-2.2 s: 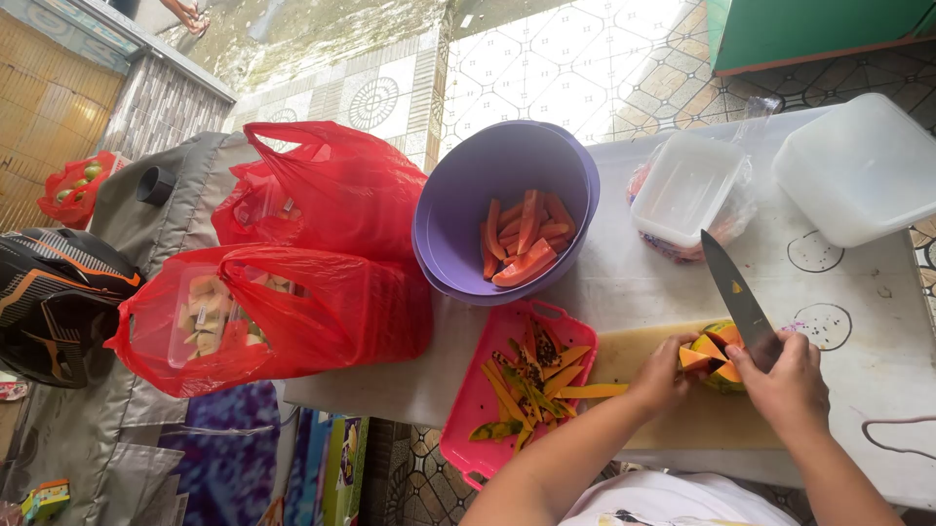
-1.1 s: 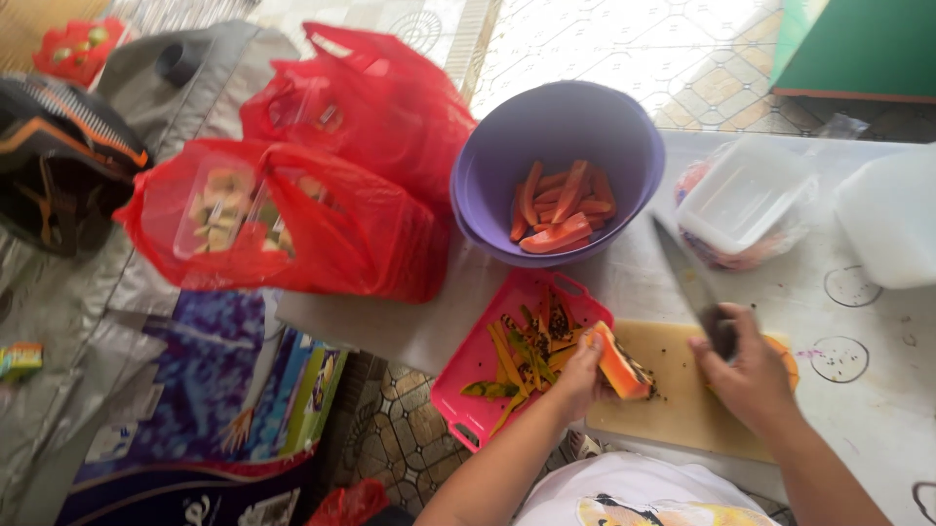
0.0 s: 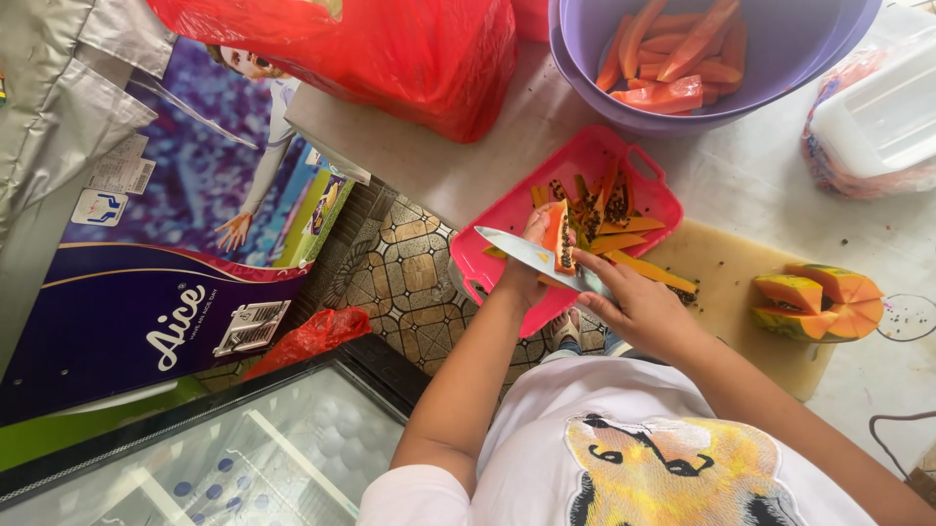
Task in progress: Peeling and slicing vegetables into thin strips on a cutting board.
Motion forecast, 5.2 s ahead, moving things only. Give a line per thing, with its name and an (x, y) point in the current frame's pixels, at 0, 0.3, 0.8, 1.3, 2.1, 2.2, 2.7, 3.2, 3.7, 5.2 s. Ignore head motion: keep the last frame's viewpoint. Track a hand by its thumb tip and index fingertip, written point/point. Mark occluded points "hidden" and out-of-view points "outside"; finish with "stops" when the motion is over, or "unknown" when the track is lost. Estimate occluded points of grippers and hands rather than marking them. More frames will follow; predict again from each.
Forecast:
black-handled kitchen knife: (570, 273) (578, 259) (572, 247) (612, 270) (557, 271) (557, 270) (560, 253) (554, 242) (568, 218) (545, 263)
papaya wedge: (554, 238) (559, 251) (552, 255) (540, 264) (534, 243) (534, 242) (542, 236) (552, 249) (551, 253) (532, 231)
left hand: (544, 213)/(555, 204) (548, 218)/(560, 209) (543, 219)/(559, 210) (528, 226)/(541, 225) (522, 207)/(532, 205) (520, 206)/(531, 205) (525, 204)/(542, 202) (540, 210)/(560, 211) (548, 215)/(564, 222) (521, 190)/(540, 191)
right hand: (580, 291)/(574, 250) (587, 276)/(581, 238) (589, 265)/(582, 233) (595, 239)/(589, 269) (571, 288)/(557, 255) (568, 284)/(558, 249) (567, 271)/(555, 241) (573, 261)/(563, 228) (577, 231)/(567, 200) (562, 281)/(551, 238)

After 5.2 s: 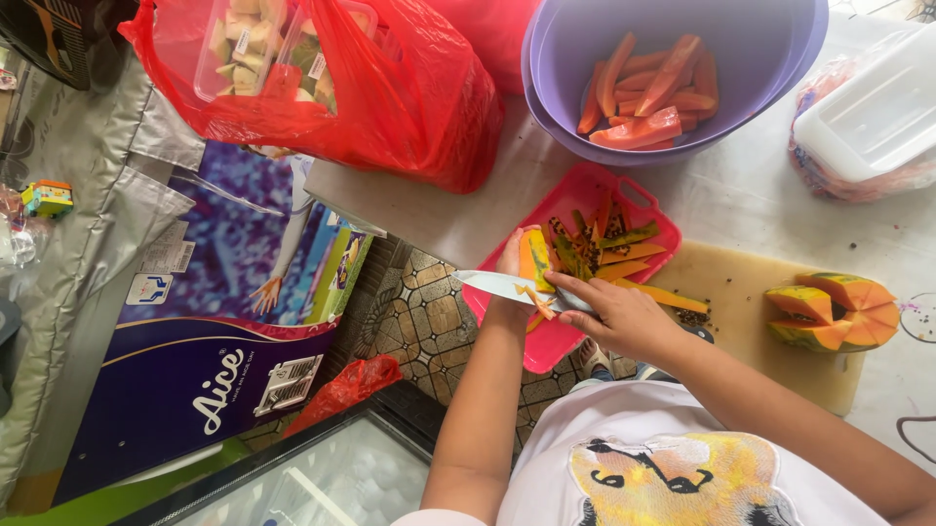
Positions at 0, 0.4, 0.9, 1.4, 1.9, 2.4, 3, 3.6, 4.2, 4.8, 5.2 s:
black-handled kitchen knife: (544, 298) (553, 284) (564, 269) (572, 256) (615, 284) (855, 305) outside (855, 320) (621, 304) (578, 317) (580, 302)
papaya wedge: (535, 266) (541, 266) (546, 275) (546, 284) (503, 284) (638, 74) (672, 104) stops
papaya wedge: hidden hidden hidden hidden hidden hidden (797, 310) (739, 285) (595, 268) (567, 284) (568, 286)
left hand: (519, 229)/(538, 228) (523, 231)/(545, 230) (522, 242)/(543, 247) (524, 249)/(546, 259) (499, 256)/(516, 249) (660, 93)/(637, 43) (764, 321)/(812, 295) (726, 265)/(721, 266) (576, 236)/(587, 240) (554, 258)/(562, 249) (556, 262)/(566, 252)
right hand: (560, 313)/(548, 274) (566, 301)/(555, 259) (576, 287)/(563, 248) (585, 271)/(574, 240) (599, 255)/(590, 276) (858, 295)/(821, 276) outside (864, 283)/(831, 262) (638, 328)/(630, 282) (589, 332)/(572, 294) (590, 320)/(575, 287)

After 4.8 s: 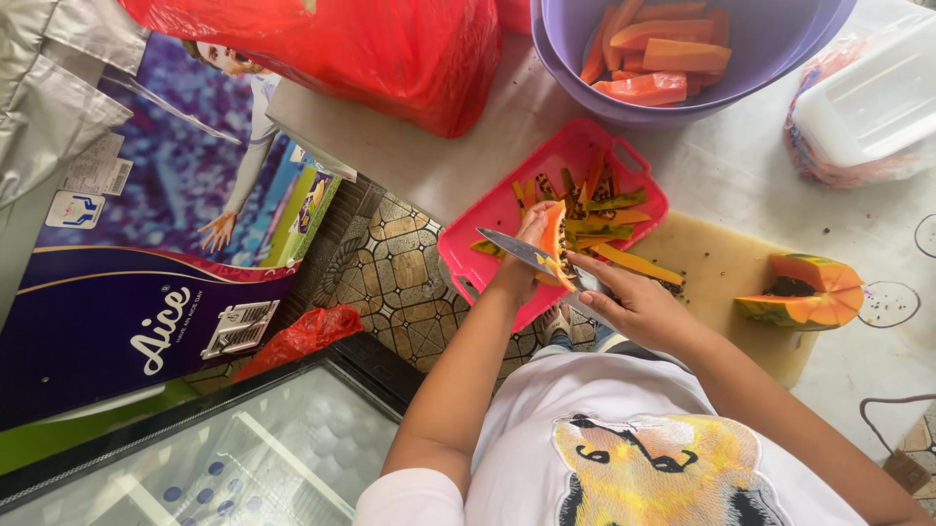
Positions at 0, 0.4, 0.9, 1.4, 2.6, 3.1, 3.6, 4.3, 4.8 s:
black-handled kitchen knife: (567, 275) (570, 260) (563, 231) (593, 258) (545, 249) (550, 242) (549, 224) (529, 265) (530, 263)
papaya wedge: (553, 243) (552, 245) (544, 259) (520, 263) (530, 236) (539, 243) (543, 257) (517, 244) (517, 243)
left hand: (542, 214)/(551, 205) (543, 218)/(554, 210) (550, 224)/(560, 220) (517, 223)/(518, 227) (515, 203)/(531, 202) (534, 205)/(548, 205) (543, 214)/(554, 214) (509, 212)/(529, 215) (507, 204)/(527, 206)
right hand: (578, 290)/(563, 250) (580, 279)/(566, 243) (570, 247)/(575, 247) (577, 238)/(567, 251) (551, 267)/(539, 232) (555, 258)/(547, 220) (554, 241)/(546, 210) (538, 279)/(529, 246) (539, 280)/(526, 241)

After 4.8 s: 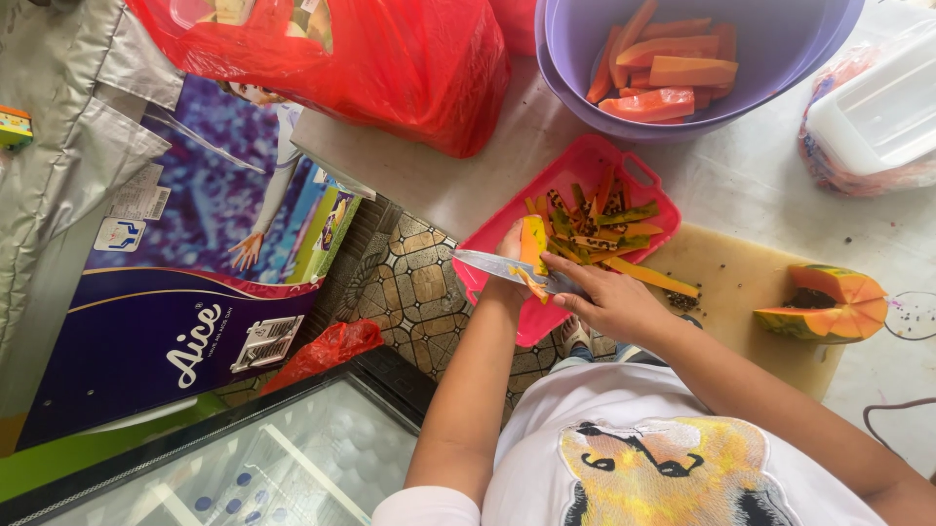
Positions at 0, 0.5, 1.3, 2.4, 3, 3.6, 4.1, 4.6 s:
black-handled kitchen knife: (544, 278) (557, 259) (571, 234) (586, 209) (710, 208) (640, 243) (758, 251) outside
papaya wedge: (534, 256) (540, 254) (551, 257) (530, 256) (630, 70) (639, 94) stops
left hand: (522, 218)/(543, 220) (533, 217)/(549, 212) (545, 234)/(565, 198) (542, 266)/(533, 218) (659, 102)/(660, 24) (615, 205)/(573, 196) (625, 248)/(612, 215) (771, 352)/(788, 312)
right hand: (554, 294)/(541, 256) (563, 277)/(553, 240) (579, 253)/(579, 205) (599, 242)/(585, 214) (701, 259)/(706, 241) (645, 282)/(644, 256) (750, 294)/(773, 265) (906, 354)/outside

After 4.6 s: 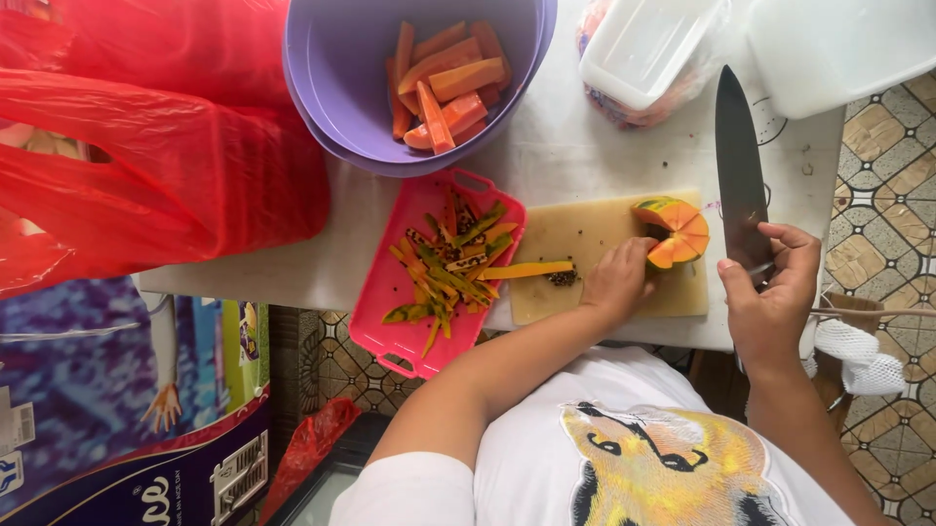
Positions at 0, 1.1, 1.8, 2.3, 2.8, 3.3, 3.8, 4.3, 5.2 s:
black-handled kitchen knife: (746, 219) (571, 243) (450, 336) (447, 332) (432, 314) (431, 289) (473, 292) (469, 295) (425, 331)
papaya wedge: (665, 253) (535, 267) (441, 288) (432, 292) (437, 302) (448, 311) (421, 326) (426, 313) (428, 293)
left hand: (655, 283)/(651, 242) (513, 250)/(516, 249) (422, 275)/(431, 259) (410, 277)/(421, 259) (413, 277)/(425, 260) (425, 277)/(434, 258) (399, 301)/(413, 291) (390, 283)/(405, 281) (405, 281)/(415, 275)
right hand: (727, 261)/(765, 231) (585, 276)/(584, 236) (466, 355)/(440, 313) (466, 348)/(439, 304) (449, 330)/(422, 299) (448, 305)/(426, 272) (447, 263)/(469, 308) (449, 285)/(450, 280) (434, 345)/(417, 310)

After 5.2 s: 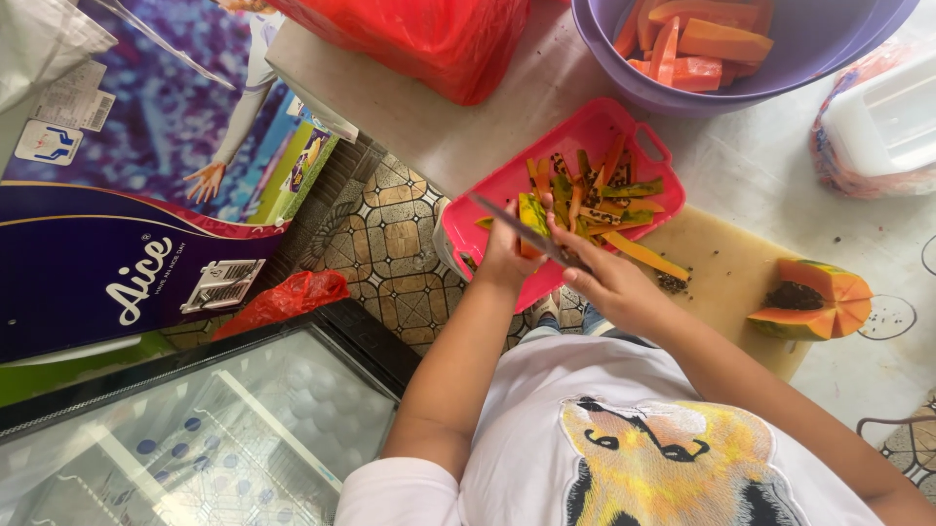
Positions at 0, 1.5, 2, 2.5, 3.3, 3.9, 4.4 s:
black-handled kitchen knife: (556, 251) (565, 236) (581, 245) (564, 250) (539, 262) (573, 222) (546, 257)
papaya wedge: (531, 226) (554, 245) (545, 258) (524, 242) (521, 232) (544, 259) (526, 224)
left hand: (516, 203)/(531, 202) (539, 201)/(553, 202) (538, 218)/(550, 225) (512, 203)/(531, 209) (508, 192)/(533, 199) (530, 204)/(547, 207) (522, 182)/(540, 188)
right hand: (564, 268)/(554, 229) (573, 257)/(559, 215) (569, 231)/(557, 210) (568, 244)/(564, 223) (548, 280)/(534, 238) (577, 241)/(566, 203) (557, 274)/(542, 230)

